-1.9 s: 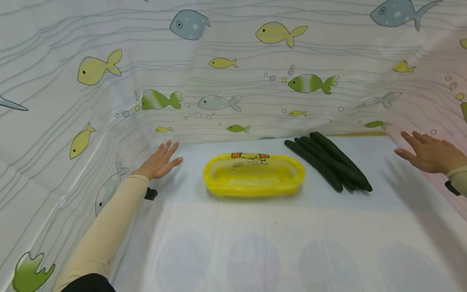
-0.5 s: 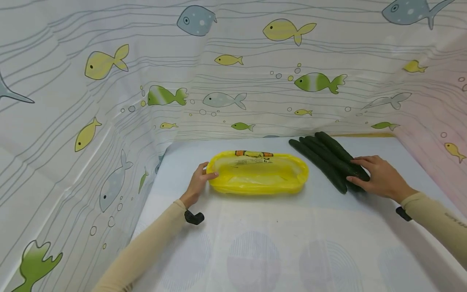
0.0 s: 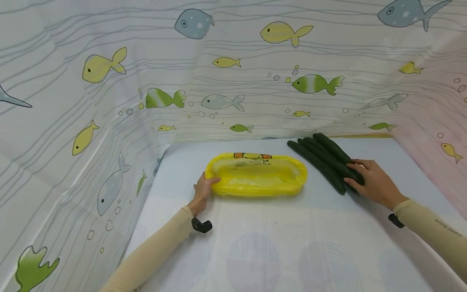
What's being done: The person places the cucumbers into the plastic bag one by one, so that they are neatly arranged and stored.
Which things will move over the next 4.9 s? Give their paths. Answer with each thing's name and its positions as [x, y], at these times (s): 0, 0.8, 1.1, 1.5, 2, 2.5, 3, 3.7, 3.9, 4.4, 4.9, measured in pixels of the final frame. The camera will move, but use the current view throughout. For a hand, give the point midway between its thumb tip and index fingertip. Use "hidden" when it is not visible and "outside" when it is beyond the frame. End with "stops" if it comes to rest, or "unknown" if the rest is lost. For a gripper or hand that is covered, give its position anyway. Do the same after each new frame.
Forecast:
slim dark green cucumber: [336, 160] [335, 158] [334, 156] [336, 152] [341, 149] [337, 147] [318, 150] [286, 159] [282, 158] [270, 163] [260, 165]
right hand: [345, 174] [347, 165] [347, 160] [350, 158] [358, 153] [356, 150] [340, 153] [310, 161] [306, 160] [289, 163] [276, 164]

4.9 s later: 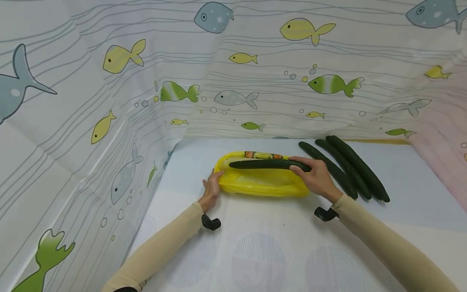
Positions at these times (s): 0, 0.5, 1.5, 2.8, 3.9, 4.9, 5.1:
slim dark green cucumber: [270, 164] [263, 165] [262, 165] [262, 168] stops
right hand: [287, 164] [279, 166] [282, 167] [279, 170] [271, 177] [316, 160] [335, 163]

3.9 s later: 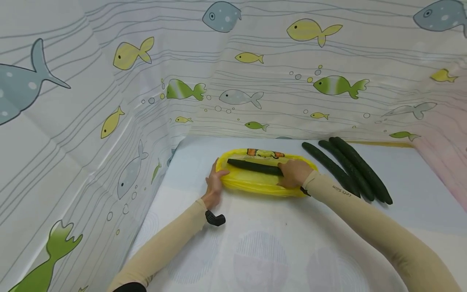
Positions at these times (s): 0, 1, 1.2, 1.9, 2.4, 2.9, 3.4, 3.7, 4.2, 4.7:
thick dark green cucumber: [358, 158] [358, 158] [358, 158] [358, 158] [358, 158] [360, 159] [361, 158] [362, 157] [366, 153] [371, 146]
left hand: [218, 166] [216, 172] [216, 170] [213, 173] [212, 174] [214, 172] stops
right hand: [274, 177] [319, 160] [339, 164] [373, 179] [371, 184] [373, 182] [377, 177] [380, 173] [384, 165] [389, 157]

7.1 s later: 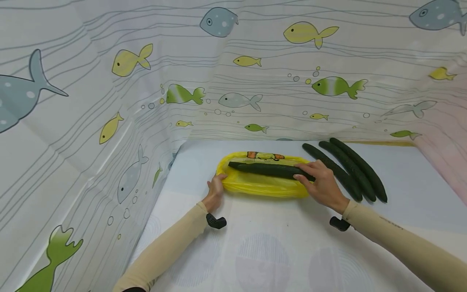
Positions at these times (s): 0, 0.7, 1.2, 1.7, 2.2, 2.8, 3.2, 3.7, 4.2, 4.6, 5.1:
thick dark green cucumber: [276, 170] [262, 171] [262, 172] stops
right hand: [293, 172] [272, 171] [275, 177] [276, 178] [278, 179] [278, 180] [278, 181] [281, 182] [282, 183] [281, 183] [279, 181]

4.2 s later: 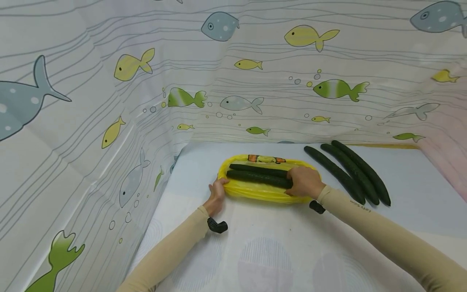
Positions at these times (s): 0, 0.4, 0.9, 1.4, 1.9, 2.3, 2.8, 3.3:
right hand: [283, 187] [283, 186] [280, 184] [296, 180] [345, 176] [378, 182] stops

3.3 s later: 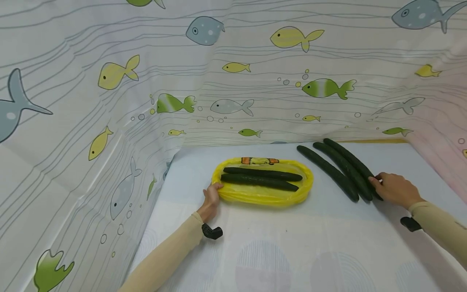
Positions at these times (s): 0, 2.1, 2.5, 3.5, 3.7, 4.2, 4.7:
long curved dark green cucumber: [359, 165] [358, 159] [358, 158] [367, 153] [365, 152] [347, 151] [330, 151]
right hand: [373, 180] [378, 176] [378, 174] [388, 165] [385, 163] [368, 163] [353, 162]

